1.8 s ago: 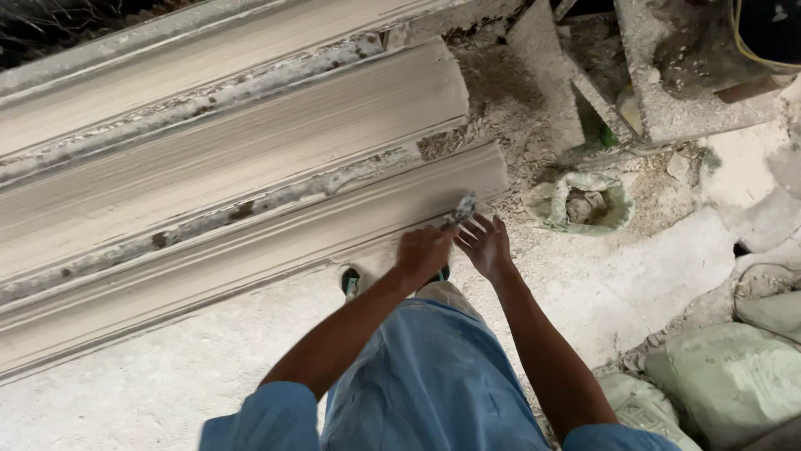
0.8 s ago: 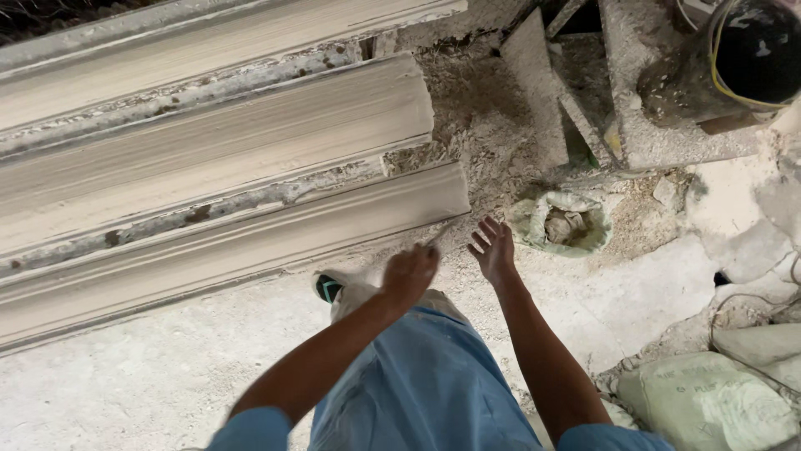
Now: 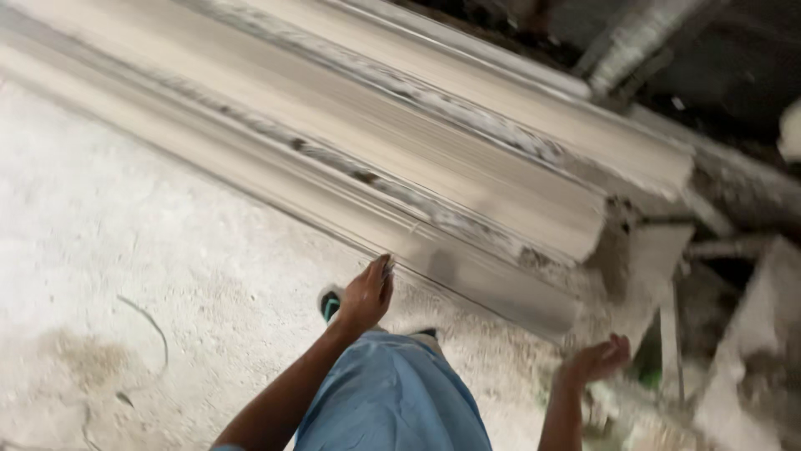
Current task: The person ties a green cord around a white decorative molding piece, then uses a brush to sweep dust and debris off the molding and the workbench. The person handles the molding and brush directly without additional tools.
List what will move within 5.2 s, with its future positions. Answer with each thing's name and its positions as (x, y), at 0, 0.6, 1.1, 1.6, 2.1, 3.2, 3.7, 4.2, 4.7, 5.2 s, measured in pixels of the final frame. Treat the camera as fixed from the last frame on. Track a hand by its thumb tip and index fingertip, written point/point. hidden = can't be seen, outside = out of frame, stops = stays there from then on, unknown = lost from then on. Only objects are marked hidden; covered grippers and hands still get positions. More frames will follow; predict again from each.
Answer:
plaster-stained metal scraper: (387, 268) (160, 251) (42, 200) outside outside outside outside outside outside outside
left hand: (391, 275)/(388, 254) (156, 265)/(171, 272) (36, 207)/(61, 215) outside outside outside outside outside outside outside
right hand: (627, 326)/(618, 319) (276, 167)/(282, 174) (78, 105)/(89, 102) outside outside outside outside outside outside outside

